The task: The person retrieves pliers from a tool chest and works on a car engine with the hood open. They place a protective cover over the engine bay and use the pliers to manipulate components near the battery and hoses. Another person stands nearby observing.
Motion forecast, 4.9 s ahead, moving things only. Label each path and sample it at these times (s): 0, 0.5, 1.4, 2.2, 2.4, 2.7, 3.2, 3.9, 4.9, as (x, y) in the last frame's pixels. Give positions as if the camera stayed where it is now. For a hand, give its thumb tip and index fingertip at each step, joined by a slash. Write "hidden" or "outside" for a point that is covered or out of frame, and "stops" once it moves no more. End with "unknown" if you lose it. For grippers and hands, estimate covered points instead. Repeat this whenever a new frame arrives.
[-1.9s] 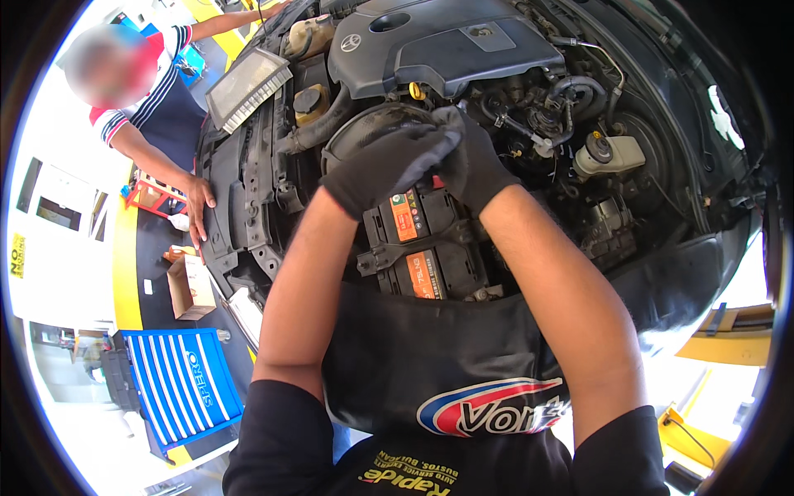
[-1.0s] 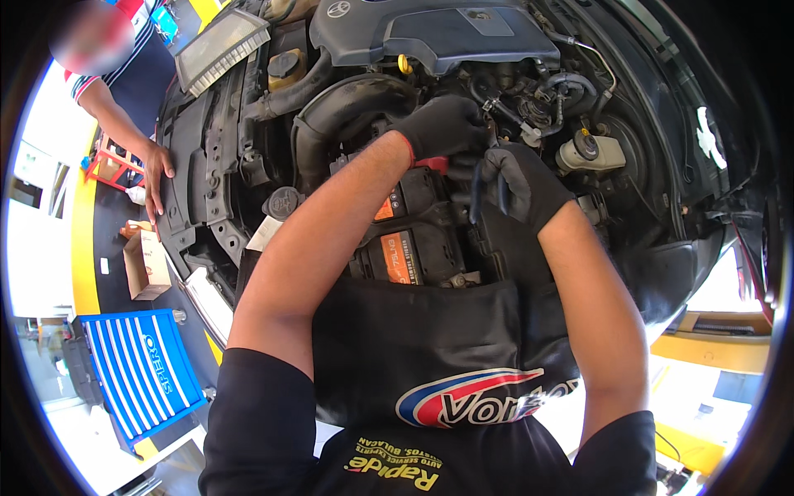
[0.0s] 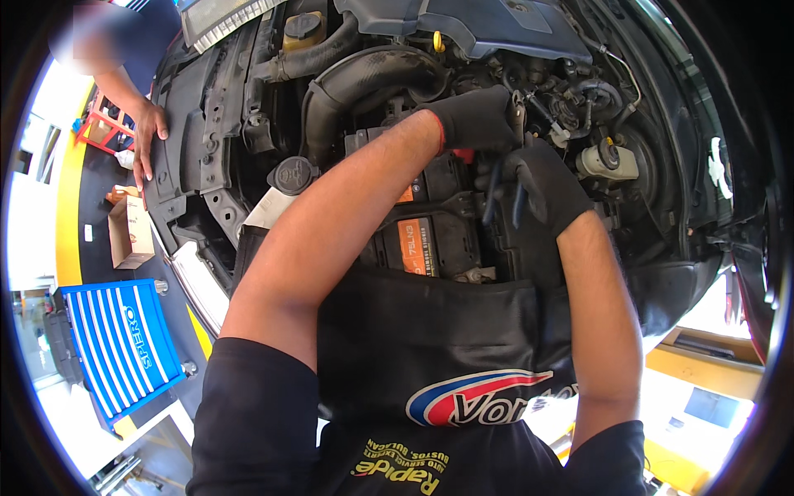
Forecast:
blue-handled slip-joint pliers: (512, 161) (541, 102) (523, 96) (517, 96) (513, 124) (497, 148) (491, 115) (485, 109) (504, 107)
left hand: (513, 145)/(503, 122) (514, 119)/(521, 106) (494, 113)/(494, 101) (509, 118)/(505, 112) (498, 143)/(494, 144) (500, 157)/(495, 157) (473, 163)/(481, 144) (503, 124)/(496, 119) (513, 113)/(512, 101)
right hand: (506, 162)/(491, 157) (543, 121)/(540, 128) (544, 147)/(532, 135) (550, 139)/(540, 123) (581, 147)/(562, 124) (511, 174)/(511, 133) (464, 156)/(475, 122) (501, 145)/(484, 155) (450, 155)/(441, 155)

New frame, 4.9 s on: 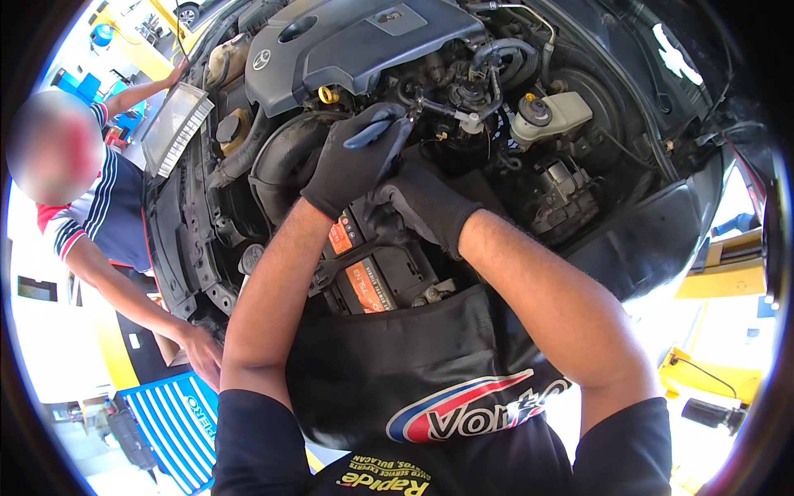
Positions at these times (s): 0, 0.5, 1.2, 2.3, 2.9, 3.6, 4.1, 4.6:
blue-handled slip-joint pliers: (395, 128) (389, 129) (376, 160) (385, 169) (382, 167) (436, 168) (399, 165) (394, 155)
left hand: (404, 129)/(401, 117) (399, 140)/(399, 114) (345, 139)/(370, 149) (378, 174)/(390, 178) (389, 171)/(399, 186) (382, 170)/(394, 186) (396, 104)/(394, 93) (398, 109)/(409, 103)
right hand: (371, 193)/(365, 196) (400, 118)/(364, 141) (371, 118)/(355, 144) (374, 131)/(371, 155) (374, 136)/(369, 162) (410, 149)/(412, 160) (383, 138)/(383, 155) (379, 129)/(376, 153)

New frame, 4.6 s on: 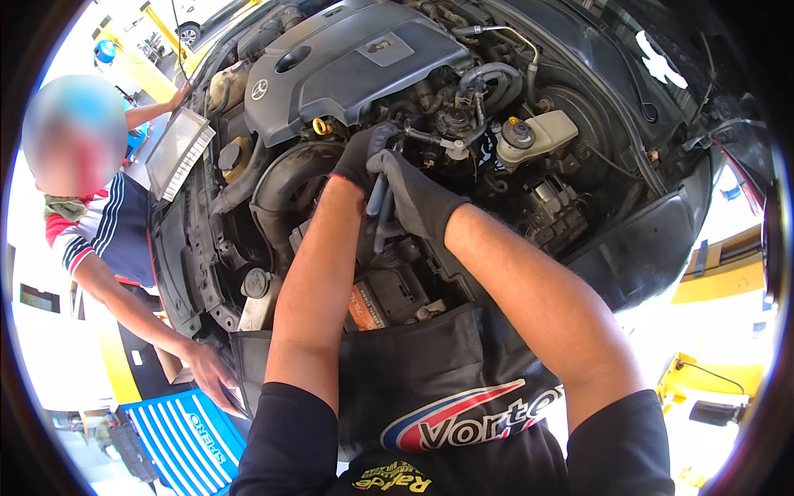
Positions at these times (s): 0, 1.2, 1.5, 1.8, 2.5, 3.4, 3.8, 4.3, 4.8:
blue-handled slip-joint pliers: (385, 184) (382, 182) (381, 182) (382, 192) (381, 189) (380, 190) (374, 189) (384, 200) (370, 182)
left hand: (391, 137)/(401, 130) (402, 129)/(410, 140) (400, 127)/(407, 135) (400, 139)/(402, 143) (359, 189)/(355, 175) (368, 181)/(363, 170) (372, 187)/(367, 176) (382, 204)/(393, 215) (362, 223)/(358, 188)
right hand: (369, 159)/(367, 182) (378, 144)/(372, 184) (377, 143)/(369, 202) (389, 141)/(370, 183) (378, 144)/(360, 180) (378, 141)/(357, 163) (362, 150)/(351, 166) (365, 167)/(364, 183) (346, 160)/(343, 173)

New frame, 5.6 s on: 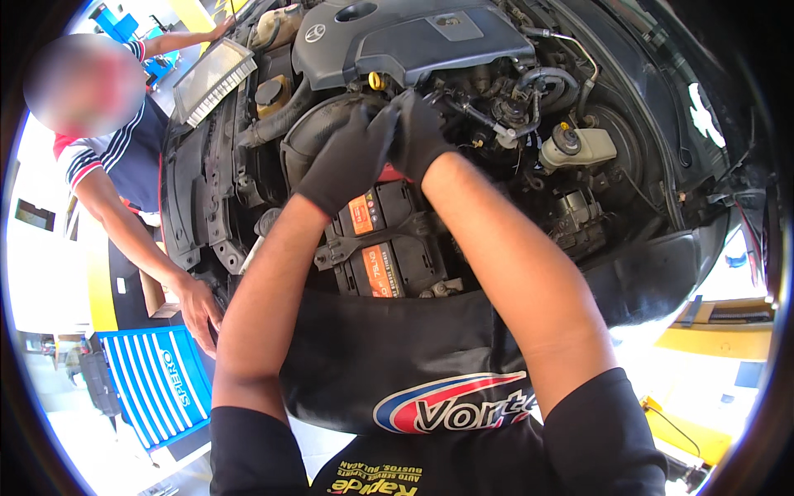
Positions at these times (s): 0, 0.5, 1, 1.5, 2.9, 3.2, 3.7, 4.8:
blue-handled slip-joint pliers: (416, 109) (412, 107) (408, 104) (403, 102) (630, 147) (628, 85) (606, 76) (521, 55)
left hand: (385, 147)/(389, 114) (403, 126)/(393, 107) (423, 94)/(408, 93) (378, 135)/(383, 109) (463, 214)/(440, 170) (482, 190)/(455, 166) (512, 95)/(508, 88) (508, 50)/(492, 46)
right hand: (397, 97)/(384, 104) (406, 88)/(394, 96) (415, 90)/(399, 91) (386, 95)/(374, 96) (607, 135)/(606, 119) (626, 69)/(631, 58) (602, 45)/(599, 37) (544, 33)/(529, 21)

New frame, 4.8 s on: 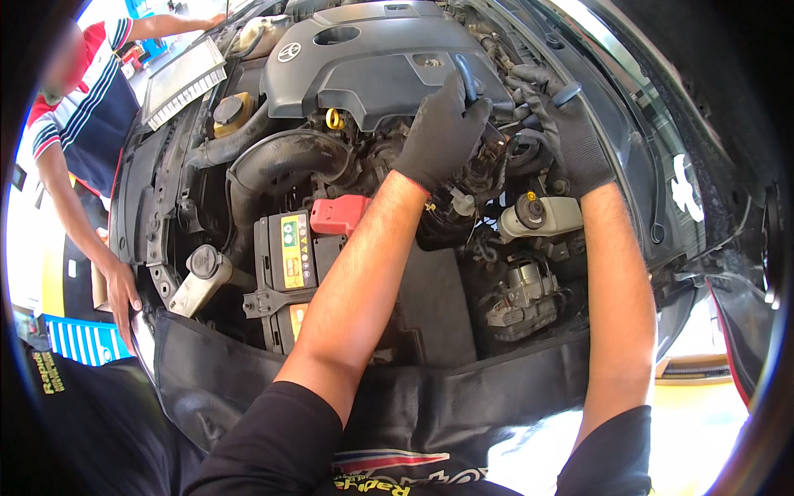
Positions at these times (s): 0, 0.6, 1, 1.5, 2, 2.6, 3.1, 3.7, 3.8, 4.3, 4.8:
blue-handled slip-joint pliers: (499, 112) (495, 113) (480, 96) (490, 94) (491, 104) (567, 99) (538, 106) (512, 72) (469, 73) (321, 273) (315, 242)
left hand: (486, 104)/(468, 98) (497, 110)/(478, 96) (489, 100)/(470, 90) (490, 124)/(476, 107) (461, 116)/(446, 105) (462, 117)/(448, 108) (464, 116)/(451, 112) (528, 114)/(499, 79) (472, 139)/(434, 95) (322, 291)/(316, 257) (326, 271)/(317, 231)
right hand: (531, 90)/(516, 74) (538, 93)/(491, 72) (508, 71)/(472, 44) (500, 71)/(484, 51) (490, 71)/(496, 52) (614, 63)/(606, 47) (592, 40)/(575, 3) outside outside (437, 340)/(431, 295) (440, 278)/(445, 250)

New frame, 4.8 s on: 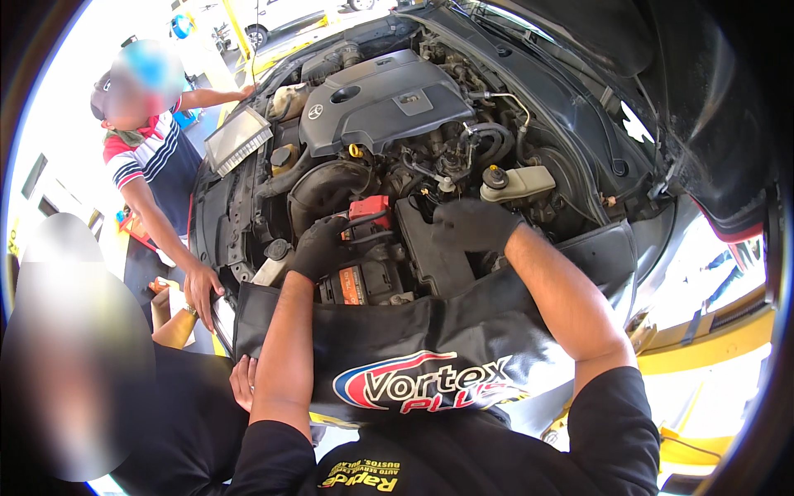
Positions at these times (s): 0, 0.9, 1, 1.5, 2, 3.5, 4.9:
blue-handled slip-joint pliers: (354, 229) (471, 123) (471, 119) (451, 145) (451, 147) (439, 136) (432, 125)
left hand: (363, 247)/(354, 223) (469, 122)/(479, 111) (466, 114)/(476, 105) (447, 128)/(452, 118) (452, 135)/(457, 123) (422, 168)/(426, 151) (433, 130)/(432, 117)
right hand: (437, 235)/(441, 219) (476, 127)/(472, 121) (478, 129)/(476, 119) (468, 158)/(467, 144) (469, 163)/(465, 152) (448, 157)/(442, 107) (431, 122)/(421, 124)

